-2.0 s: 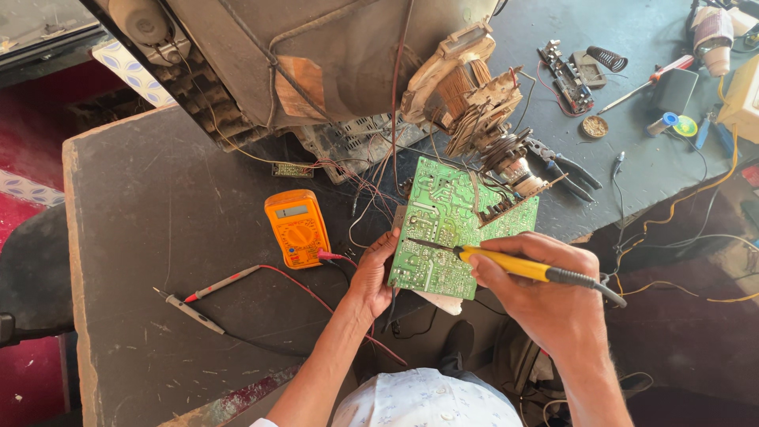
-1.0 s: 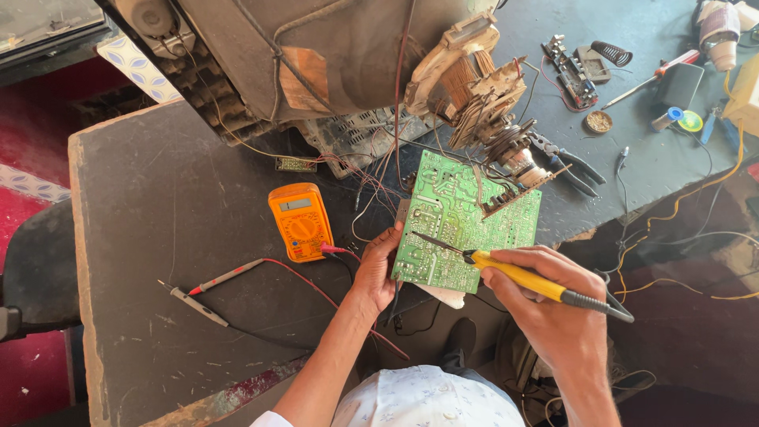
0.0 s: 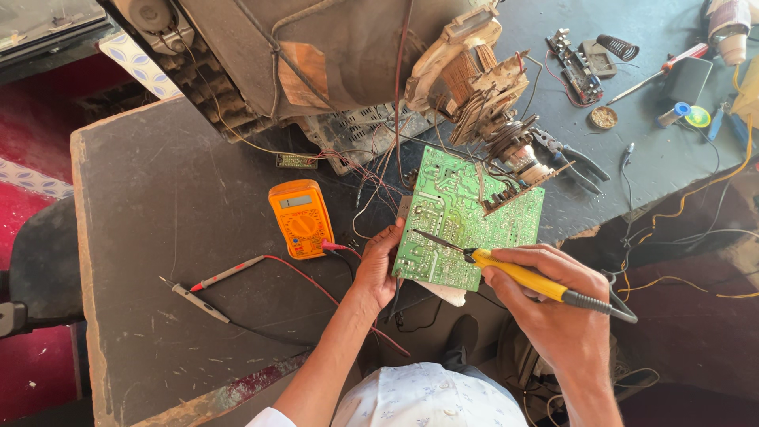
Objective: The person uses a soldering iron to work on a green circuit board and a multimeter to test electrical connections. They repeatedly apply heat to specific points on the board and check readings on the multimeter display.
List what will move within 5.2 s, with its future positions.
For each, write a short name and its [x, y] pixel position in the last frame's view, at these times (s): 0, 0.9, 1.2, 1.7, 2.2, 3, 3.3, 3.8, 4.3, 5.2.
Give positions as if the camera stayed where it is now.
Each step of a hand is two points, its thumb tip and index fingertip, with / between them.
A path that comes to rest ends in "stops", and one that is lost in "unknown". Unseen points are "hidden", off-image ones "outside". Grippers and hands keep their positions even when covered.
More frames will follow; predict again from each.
yellow soldering iron: [510, 269] [511, 275] [509, 277] [498, 286] [477, 289] [492, 282] [503, 288] [507, 284] [508, 284] [510, 272]
right hand: [490, 271]/[494, 251] [493, 279]/[498, 257] [489, 279]/[496, 258] [479, 283]/[487, 265] [459, 287]/[471, 268] [472, 283]/[480, 263] [482, 287]/[490, 264] [484, 283]/[492, 263] [487, 283]/[494, 262] [522, 274]/[512, 262]

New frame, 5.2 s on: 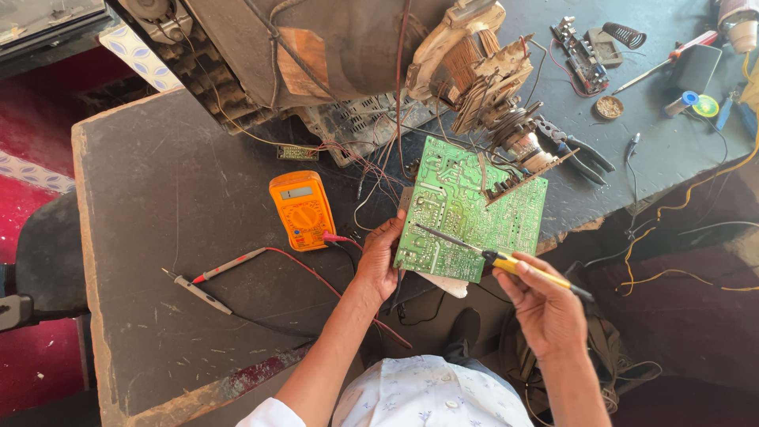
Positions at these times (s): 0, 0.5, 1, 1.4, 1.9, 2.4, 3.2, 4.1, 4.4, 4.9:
yellow soldering iron: [514, 264] [499, 274] [499, 275] [499, 275] [502, 276] [502, 274] [501, 277] [500, 281] [502, 282] [505, 286]
left hand: [399, 214]/[413, 220] [399, 213]/[414, 219] [400, 214]/[415, 220] [399, 215]/[415, 222] [400, 216]/[414, 222] [395, 216]/[411, 220] [395, 240]/[404, 227] [403, 241]/[407, 227] stops
right hand: [526, 266]/[515, 255] [510, 273]/[498, 270] [508, 275]/[497, 271] [512, 275]/[501, 271] [516, 276]/[505, 271] [517, 274]/[505, 269] [514, 278]/[502, 272] [514, 283]/[503, 278] [515, 282]/[503, 278] [520, 287]/[508, 282]

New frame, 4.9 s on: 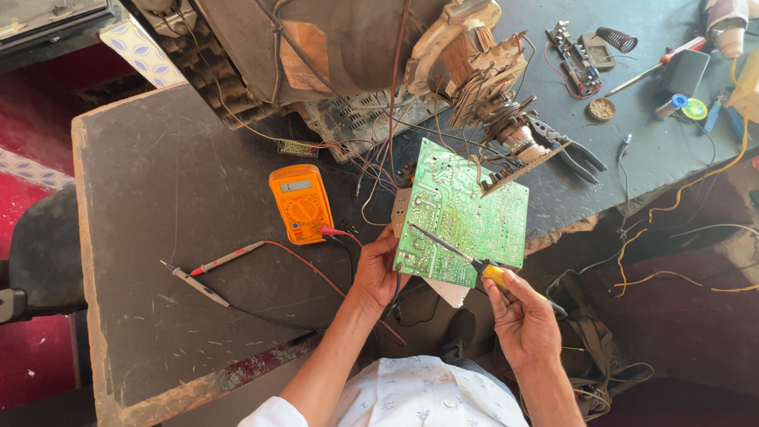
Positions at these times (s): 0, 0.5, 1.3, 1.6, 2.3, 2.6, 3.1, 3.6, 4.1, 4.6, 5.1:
yellow soldering iron: [498, 276] [499, 281] [497, 284] stops
left hand: [398, 236]/[408, 217] [399, 233]/[413, 217] [396, 238]/[410, 219] [388, 245]/[399, 223] stops
right hand: [512, 276]/[501, 273] [515, 282]/[502, 277] [513, 284]/[500, 278] stops

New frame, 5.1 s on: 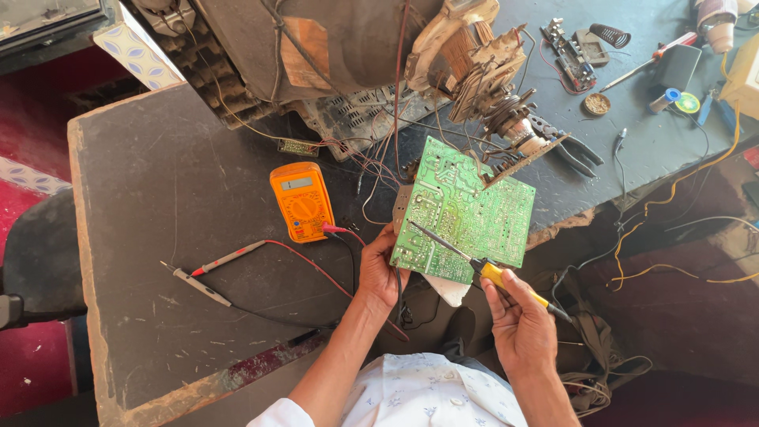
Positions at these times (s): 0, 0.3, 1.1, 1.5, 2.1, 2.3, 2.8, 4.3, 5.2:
right hand: [513, 277]/[504, 272] [514, 277]/[505, 272] [518, 278]/[509, 271] [518, 276]/[508, 271] [511, 278]/[511, 266] [508, 279]/[508, 267] [506, 280]/[506, 268] [495, 283]/[502, 269] [512, 280]/[511, 268]

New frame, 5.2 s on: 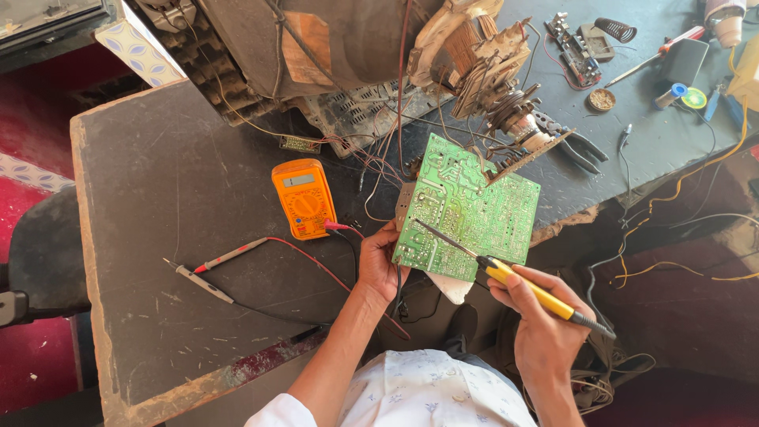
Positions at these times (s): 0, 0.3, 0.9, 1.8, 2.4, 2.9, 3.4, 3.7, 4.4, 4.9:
yellow soldering iron: [511, 278] [511, 278] [512, 277] [501, 283] [500, 285] [499, 285] [507, 288] [516, 290] [724, 194] [732, 33]
small electronic component: hidden hidden hidden hidden hidden hidden hidden [369, 237] [346, 251] hidden
left hand: [398, 232]/[412, 213] [398, 232]/[410, 212] [399, 233]/[408, 209] [400, 232]/[409, 210] [398, 229]/[408, 213] [399, 226]/[411, 207] [392, 230]/[401, 207] [364, 237]/[368, 213] [349, 251]/[346, 229] [385, 249]/[377, 238]
right hand: [516, 278]/[515, 266] [519, 278]/[516, 267] [515, 276]/[515, 263] [483, 278]/[497, 262] [484, 280]/[496, 264] [482, 279]/[496, 264] [490, 283]/[504, 267] [499, 282]/[513, 266] [718, 181]/[721, 183] [719, 14]/[734, 19]

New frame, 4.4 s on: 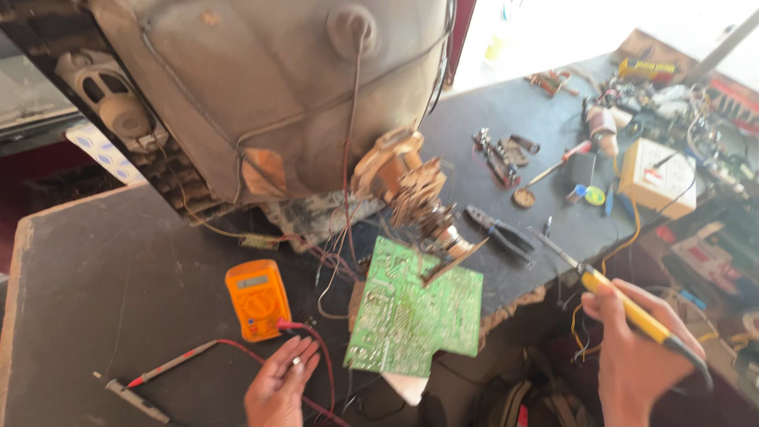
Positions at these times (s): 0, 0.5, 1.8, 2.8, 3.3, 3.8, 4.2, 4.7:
yellow soldering iron: [617, 300] [604, 160] hidden hidden hidden hidden hidden hidden
red-tipped multimeter probe: [171, 363] [171, 363] [171, 363] [176, 360] outside outside outside [299, 417]
black-tipped grey multimeter probe: [136, 401] [136, 401] [136, 401] outside outside outside outside outside
small electronic component: [295, 361] hidden [227, 398] [219, 405] stops
left hand: [300, 357]/[298, 333] [337, 354]/[330, 341] [219, 389]/[217, 371] outside outside outside outside outside/[168, 415]
right hand: [610, 288]/[613, 289] [592, 147]/[603, 150] unknown

